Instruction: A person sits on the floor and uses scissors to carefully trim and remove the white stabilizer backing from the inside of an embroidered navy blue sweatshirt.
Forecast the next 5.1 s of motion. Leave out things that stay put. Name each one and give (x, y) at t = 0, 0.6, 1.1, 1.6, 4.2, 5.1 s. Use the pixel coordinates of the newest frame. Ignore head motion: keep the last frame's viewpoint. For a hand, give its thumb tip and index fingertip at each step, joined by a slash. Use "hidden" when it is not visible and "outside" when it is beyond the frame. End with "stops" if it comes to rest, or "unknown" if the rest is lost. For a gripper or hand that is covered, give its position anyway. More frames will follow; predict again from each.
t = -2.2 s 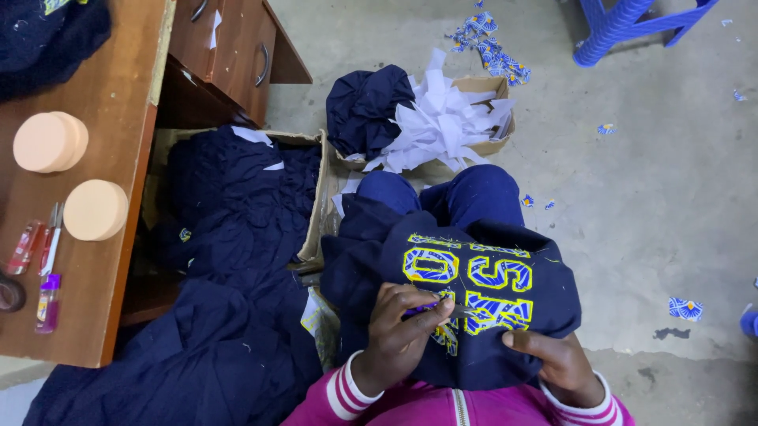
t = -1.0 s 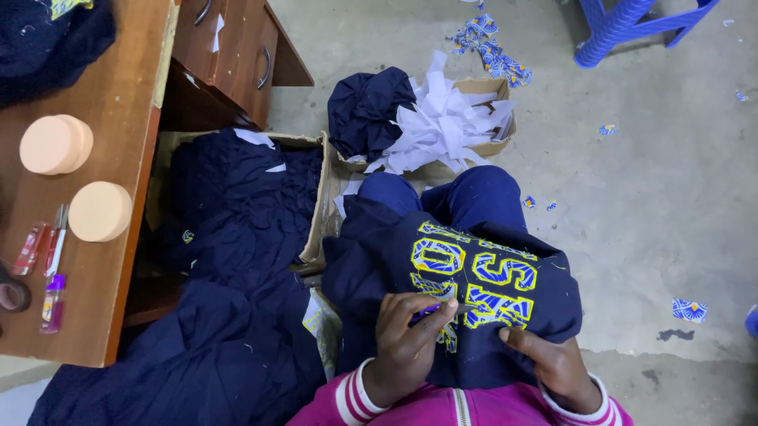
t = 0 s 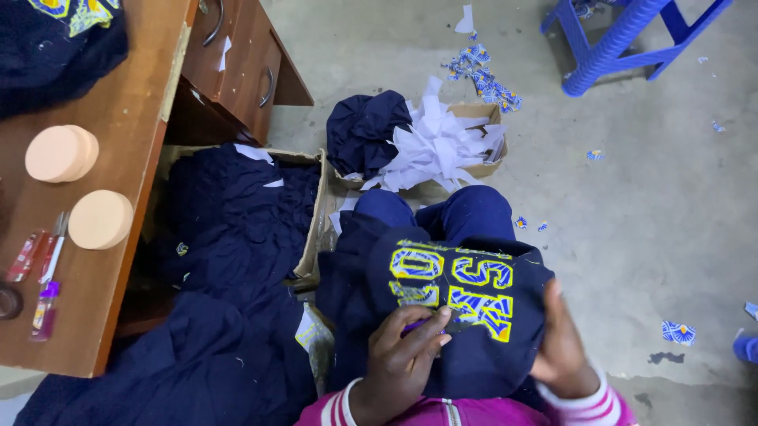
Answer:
navy sweatshirt with yellow and blue lettering: (441, 298) (471, 270) (451, 270) (451, 268) (445, 269) (444, 275)
purple-handled thread snips: (426, 322) (437, 331) (450, 317) stops
right hand: (554, 279)/(492, 268) (528, 305)/(537, 279) (485, 325)/(490, 303) (487, 323)/(483, 303) (475, 379)/(477, 354) (498, 321)/(509, 285)

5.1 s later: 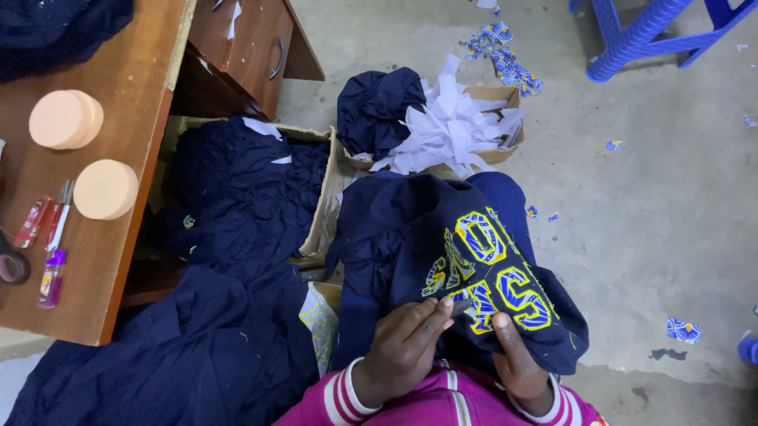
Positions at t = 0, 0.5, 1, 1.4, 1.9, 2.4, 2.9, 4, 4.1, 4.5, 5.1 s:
navy sweatshirt with yellow and blue lettering: (450, 265) (449, 265) (452, 263) (450, 270) (451, 270) (457, 269) (456, 268) (479, 263) (504, 267) (453, 254) (446, 258)
purple-handled thread snips: (454, 310) (454, 311) (452, 312) (444, 325) (397, 277) (447, 304) (454, 310) (423, 303) (419, 301) (373, 265) (442, 304)
left hand: (446, 322)/(450, 299) (446, 323)/(451, 300) (446, 323)/(446, 298) (457, 326)/(461, 304) (425, 278)/(420, 272) (444, 317)/(451, 283) (447, 319)/(459, 294) (439, 316)/(432, 282) (434, 313)/(425, 280) (379, 274)/(373, 245) (438, 329)/(438, 289)
right hand: (503, 316)/(518, 280) (504, 316)/(520, 279) (502, 308)/(513, 273) (494, 337)/(483, 314) (502, 347)/(488, 316) (497, 329)/(496, 306) (508, 335)/(498, 310) (546, 289)/(547, 255) (540, 324)/(596, 278) (477, 293)/(478, 263) (446, 299)/(438, 279)

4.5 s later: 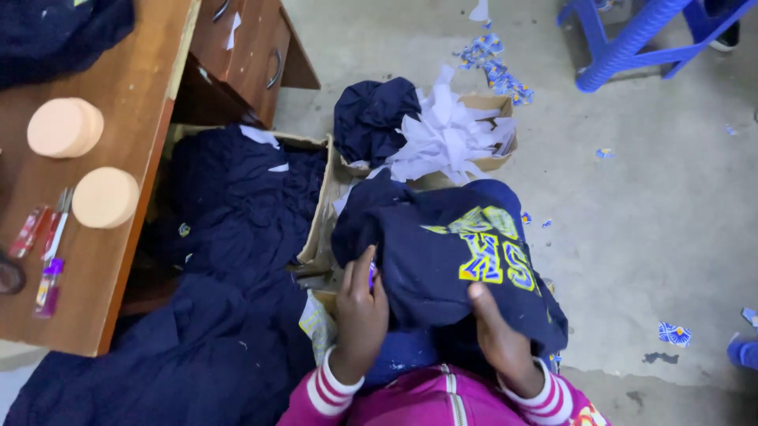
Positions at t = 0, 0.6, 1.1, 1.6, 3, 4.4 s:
purple-handled thread snips: (372, 272) (440, 309) (440, 309) (439, 310) (440, 314) (435, 310)
left hand: (378, 280)/(372, 252) (436, 334)/(436, 294) (441, 334)/(432, 293) (442, 332)/(432, 299) (442, 334)/(433, 304) (437, 329)/(425, 301)
right hand: (474, 299)/(475, 269) (444, 305)/(436, 285) (447, 323)/(444, 300) (443, 377)/(441, 353) (433, 360)/(436, 337) (460, 322)/(460, 296)

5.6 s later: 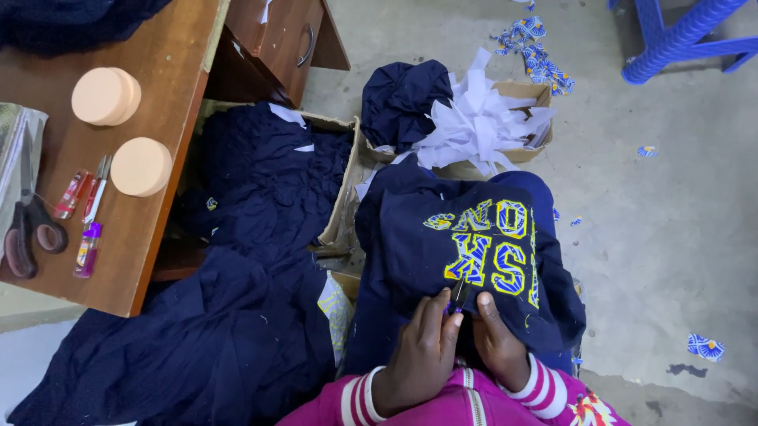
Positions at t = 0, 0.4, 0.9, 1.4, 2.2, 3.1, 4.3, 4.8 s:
purple-handled thread snips: (457, 299) (457, 301) (452, 300) (454, 299) (454, 300) (451, 299) (436, 299) (435, 297)
left hand: (458, 320)/(449, 294) (457, 320)/(448, 294) (454, 318)/(446, 292) (454, 316)/(448, 293) (455, 317)/(446, 295) (450, 314)/(447, 293) (430, 308)/(435, 284) (426, 301)/(437, 284)
right hand: (485, 295)/(473, 267) (481, 299)/(463, 274) (481, 298)/(470, 270) (482, 300)/(463, 281) (476, 302)/(458, 275) (478, 300)/(465, 270) (484, 305)/(499, 265) (482, 309)/(494, 261)

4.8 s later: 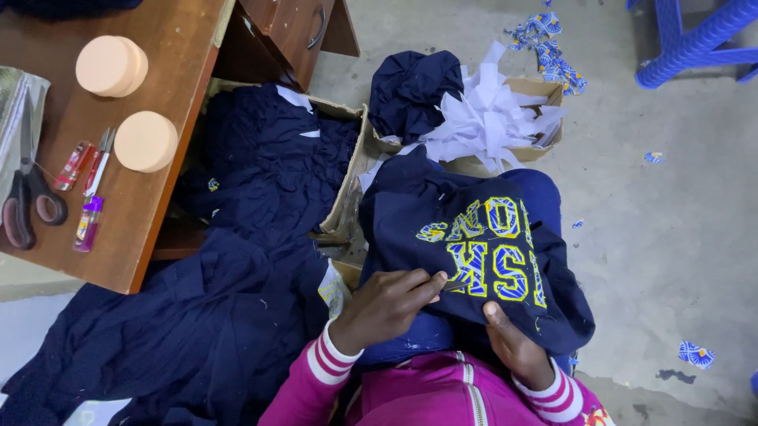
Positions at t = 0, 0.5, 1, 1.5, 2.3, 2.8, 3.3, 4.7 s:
purple-handled thread snips: (442, 290) (461, 296) stops
left hand: (432, 294)/(445, 277) (455, 313)/(452, 283) (458, 307)/(457, 288) (459, 308)/(455, 286) (455, 303)/(454, 285) (460, 310)/(448, 283) stops
right hand: (488, 305)/(501, 258) (481, 305)/(526, 254) (485, 302)/(484, 272) (476, 307)/(525, 264) (480, 306)/(499, 267) (492, 294)/(485, 264) (489, 295)/(478, 266) (493, 295)/(491, 260)

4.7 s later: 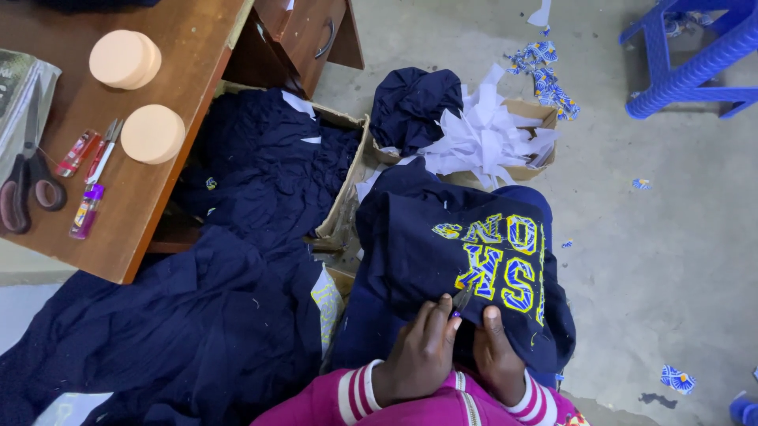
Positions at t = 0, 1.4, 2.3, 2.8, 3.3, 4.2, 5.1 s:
left hand: (457, 323)/(450, 298) (450, 320)/(443, 295) (452, 321)/(450, 297) (447, 318)/(445, 294) (471, 316)/(476, 294) (463, 321)/(466, 295) (463, 321)/(466, 295)
right hand: (492, 310)/(491, 275) (493, 313)/(492, 277) (489, 322)/(517, 280) (490, 322)/(538, 277) (490, 331)/(490, 316) (491, 328)/(532, 285) (484, 331)/(534, 283)

